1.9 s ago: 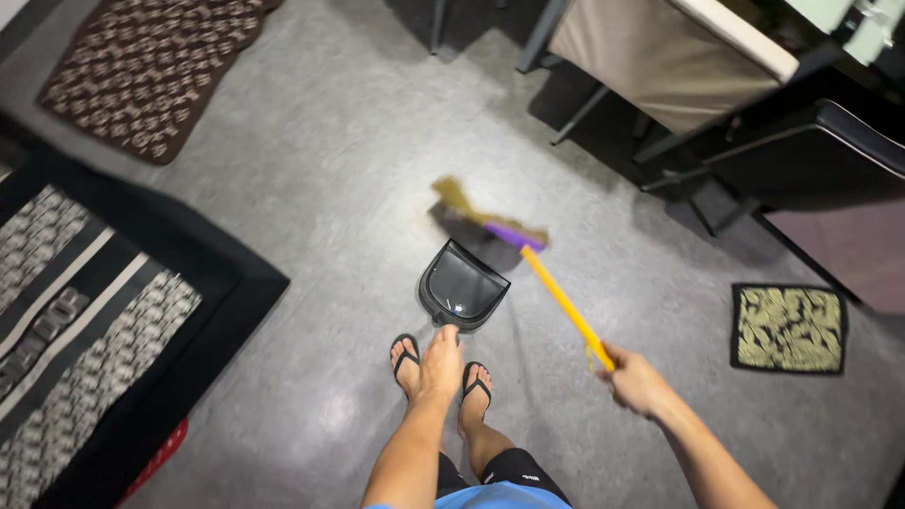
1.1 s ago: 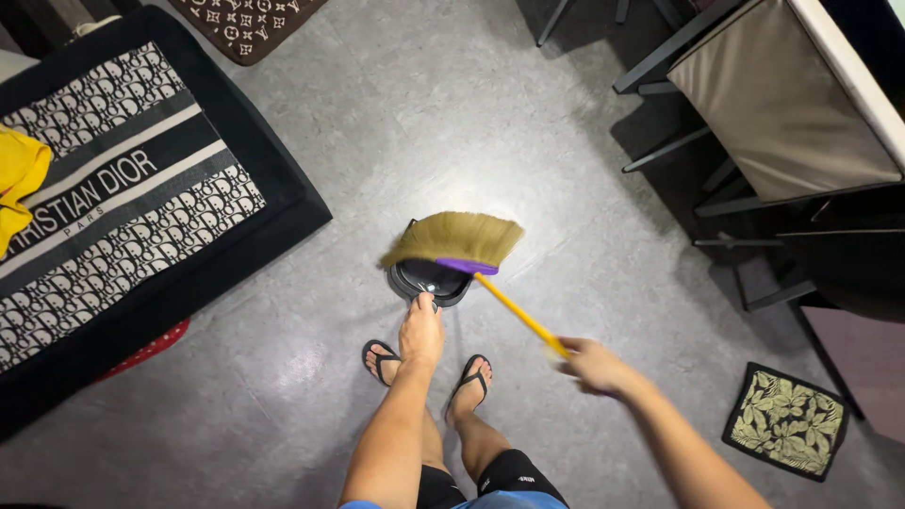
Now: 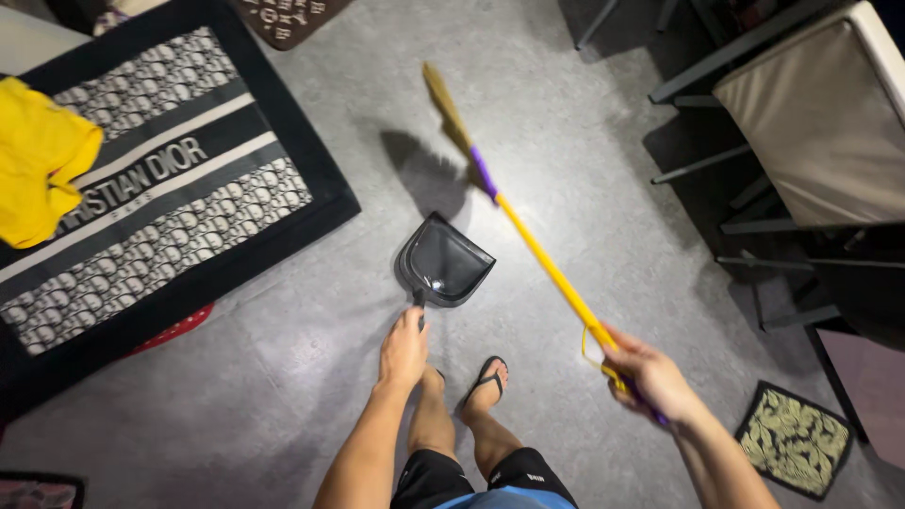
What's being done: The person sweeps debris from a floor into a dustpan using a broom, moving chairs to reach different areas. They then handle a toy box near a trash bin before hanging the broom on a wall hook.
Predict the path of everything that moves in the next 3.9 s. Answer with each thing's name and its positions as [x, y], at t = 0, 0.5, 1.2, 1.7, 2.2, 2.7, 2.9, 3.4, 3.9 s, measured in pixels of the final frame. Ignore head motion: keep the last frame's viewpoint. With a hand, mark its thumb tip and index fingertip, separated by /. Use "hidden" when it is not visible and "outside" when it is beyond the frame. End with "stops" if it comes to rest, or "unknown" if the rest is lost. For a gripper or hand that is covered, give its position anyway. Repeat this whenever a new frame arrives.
broom with yellow handle: [506, 206] [422, 119] [449, 190] [471, 176] outside [474, 12] outside outside outside
black long-handled dustpan: [444, 263] [377, 269] [390, 233] [413, 193] [428, 124] [419, 67] [420, 44] [368, 24] outside
left hand: [429, 326]/[421, 313] [371, 333]/[357, 324] [394, 270]/[387, 262] [428, 204]/[422, 192] [424, 112]/[412, 102] [423, 12]/[414, 1] outside outside outside
right hand: [604, 346]/[591, 325] [455, 202]/[461, 190] [556, 321]/[560, 298] [534, 257]/[534, 249] [599, 109]/[597, 105] [518, 85]/[520, 89] [520, 45]/[523, 53] [458, 3]/[469, 10] outside

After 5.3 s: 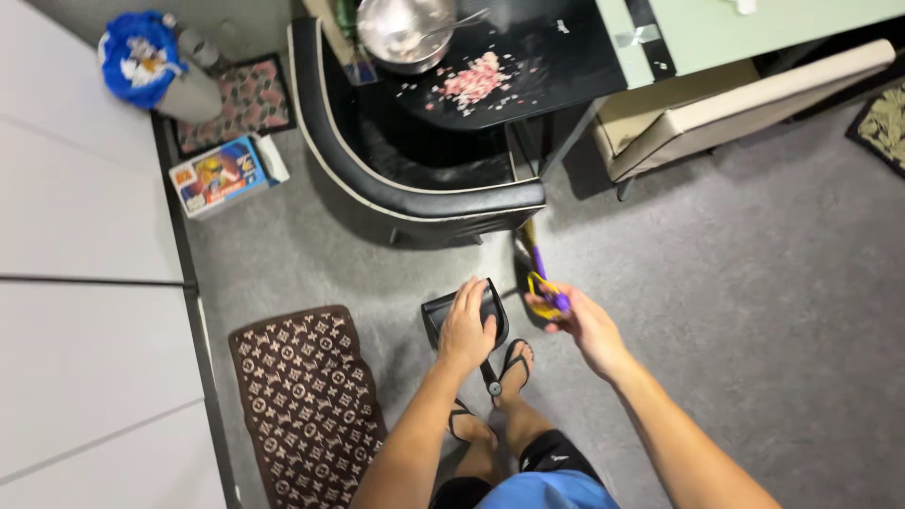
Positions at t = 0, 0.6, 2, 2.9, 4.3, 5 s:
broom with yellow handle: [537, 263] [562, 261] [427, 165] [403, 168] [482, 154] [483, 228]
black long-handled dustpan: [441, 318] [441, 318] [441, 318] [441, 318] [460, 305] [432, 270]
black curved leather chair with white piping: [403, 156] [388, 161] [191, 239] [207, 222] [217, 222] [217, 222]
left hand: [492, 320]/[482, 281] [475, 209]/[482, 172] [243, 289]/[229, 266] [280, 263]/[274, 229] [488, 361]/[492, 344] [417, 311]/[421, 302]
right hand: [575, 289]/[544, 286] [598, 245]/[565, 252] [471, 267]/[485, 243] [461, 205]/[457, 202] [529, 243]/[535, 232] [561, 329]/[566, 311]

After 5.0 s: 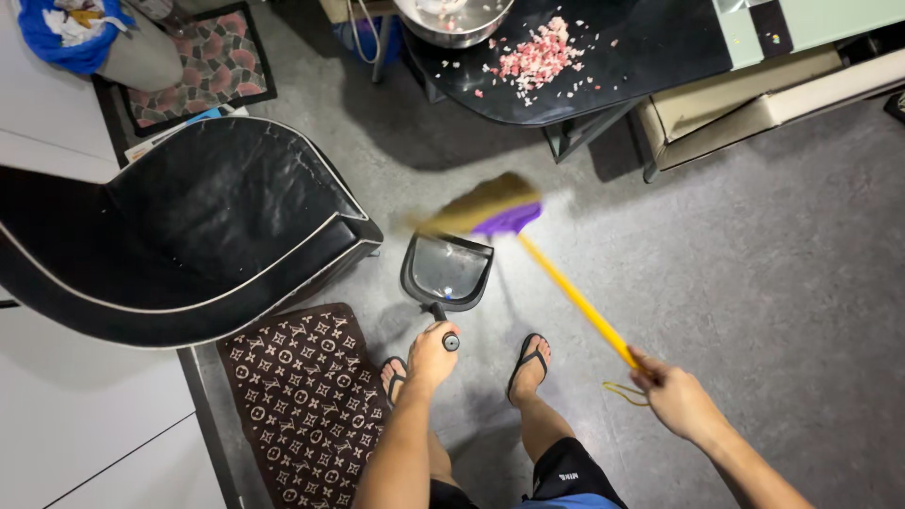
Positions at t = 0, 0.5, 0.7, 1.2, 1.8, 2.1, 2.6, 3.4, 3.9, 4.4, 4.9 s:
broom with yellow handle: [525, 240] [505, 282] [509, 286] [512, 162] [586, 256] [618, 225] [554, 329] [489, 393] [525, 231] [461, 309] [476, 290]
black long-handled dustpan: [447, 271] [442, 275] [447, 276] [455, 285] [478, 270] [476, 282] [478, 286] [442, 325] [392, 339] [385, 329] [391, 324]
left hand: [450, 344]/[455, 332] [436, 327]/[444, 316] [435, 333]/[443, 320] [451, 364]/[458, 354] [473, 344]/[482, 336] [476, 346]/[484, 336] [470, 340]/[480, 333] [426, 402]/[437, 392] [361, 440]/[367, 427] [362, 415]/[368, 407] [366, 423]/[377, 405]
right hand: [628, 368]/[628, 343] [562, 387]/[564, 362] [612, 418]/[609, 391] [550, 236]/[549, 228] [653, 415]/[651, 397] [628, 336]/[623, 330] [647, 496]/[631, 475] outside [516, 349]/[521, 329] [492, 424]/[495, 403] [517, 454]/[528, 430]

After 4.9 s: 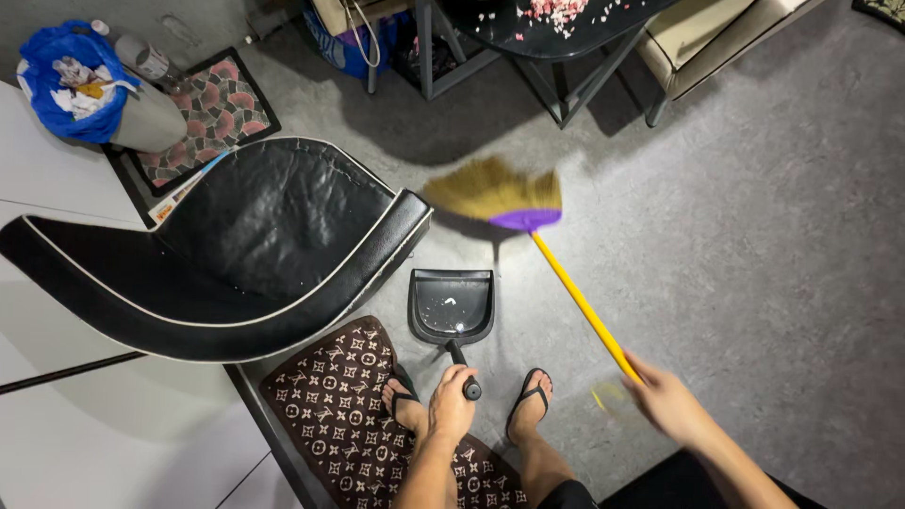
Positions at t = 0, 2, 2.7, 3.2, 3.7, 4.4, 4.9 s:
broom with yellow handle: [539, 240] [493, 171] [515, 199] [603, 291] [636, 310] [652, 257] [507, 326]
black curved leather chair with white piping: [233, 254] [242, 175] [267, 173] [331, 146] [491, 90] [520, 77] [520, 77]
left hand: [468, 390]/[474, 370] [237, 253]/[148, 264] [250, 250]/[157, 252] [334, 217]/[244, 220] [575, 158]/[495, 127] [407, 385]/[385, 331] [479, 380]/[462, 372]
right hand: [626, 383]/[627, 361] [668, 396]/[664, 377] [639, 333]/[627, 290] [715, 445]/[732, 431] [695, 468]/[701, 452] [655, 374]/[656, 362] [593, 442]/[588, 422]

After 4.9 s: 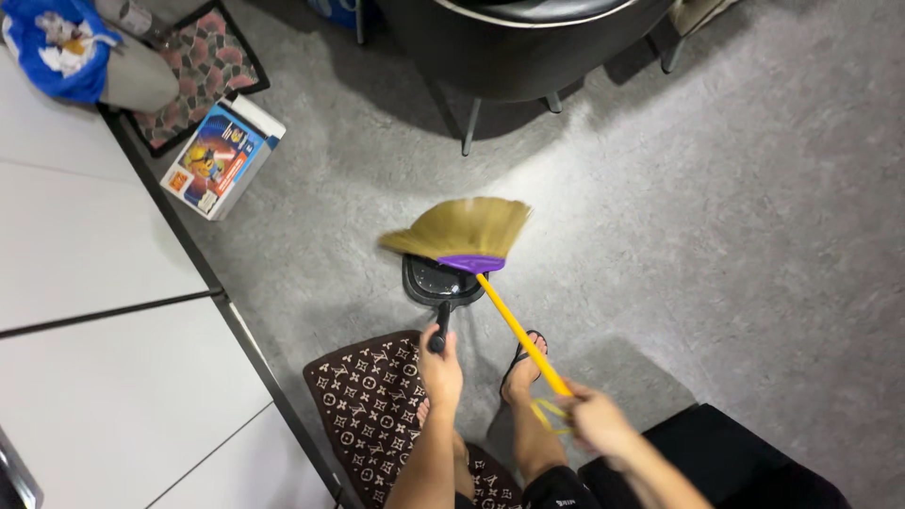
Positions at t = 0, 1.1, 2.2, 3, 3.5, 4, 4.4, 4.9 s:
broom with yellow handle: [485, 283] [456, 268] [344, 100] [272, 234] [202, 274] [282, 347] [310, 437] outside
black long-handled dustpan: [441, 283] [363, 271] [335, 269] [321, 249] [307, 346] [341, 342] [373, 342] [365, 359]
left hand: [451, 336]/[436, 327] [301, 372]/[295, 355] [303, 321]/[287, 318] [245, 307]/[229, 304] [227, 428]/[224, 434] [274, 414]/[257, 420] [349, 447]/[340, 449] [355, 451]/[344, 456]
right hand: [565, 399]/[565, 380] [525, 427]/[532, 404] [399, 189]/[398, 188] [377, 280]/[384, 269] [274, 313]/[276, 312] [371, 284]/[367, 281] [346, 301]/[336, 296] [295, 452]/[299, 449]

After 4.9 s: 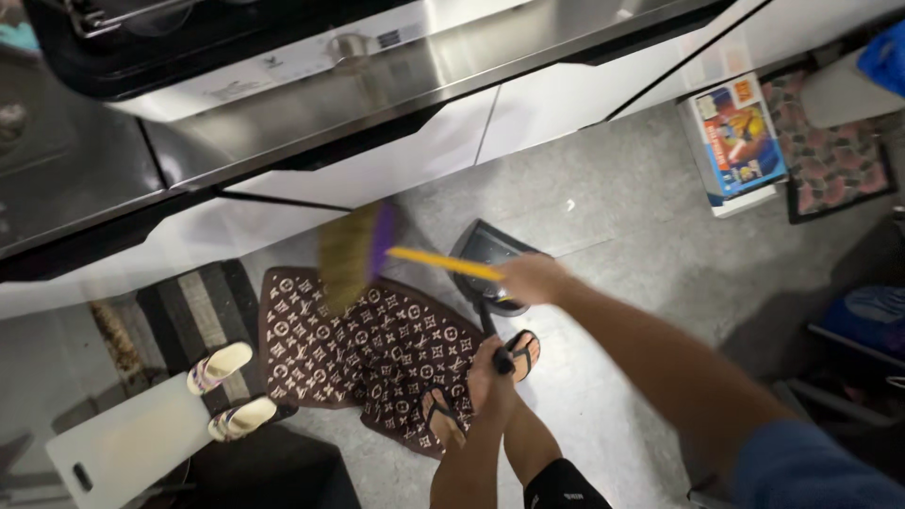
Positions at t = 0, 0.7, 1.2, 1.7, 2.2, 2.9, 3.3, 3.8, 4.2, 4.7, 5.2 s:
broom with yellow handle: [399, 253] [725, 244] [670, 267] [742, 294] [662, 325] [662, 349] [694, 331] [673, 392] [680, 258] [749, 309] [877, 268]
black long-handled dustpan: [492, 263] [585, 269] [640, 230] [664, 177] [665, 204] [658, 262] [658, 256] [630, 227] [635, 214] [709, 183] [810, 181]
left hand: [504, 356]/[500, 343] [555, 338]/[552, 323] [601, 256]/[602, 244] [603, 196]/[609, 181] [600, 177]/[613, 176] [601, 225]/[614, 234] [601, 228]/[617, 235] [556, 204]/[575, 207] [585, 215]/[598, 215] [655, 195]/[666, 185] [734, 188]/[740, 176]
right hand: [511, 288]/[503, 281] [827, 378]/[800, 381] [650, 351]/[641, 355] [657, 424]/[662, 417] [566, 449]/[557, 441] [568, 402]/[563, 412] [578, 478]/[572, 497] [568, 413]/[562, 404] [609, 377]/[598, 355] [665, 338]/[662, 333] [843, 422]/[813, 402]

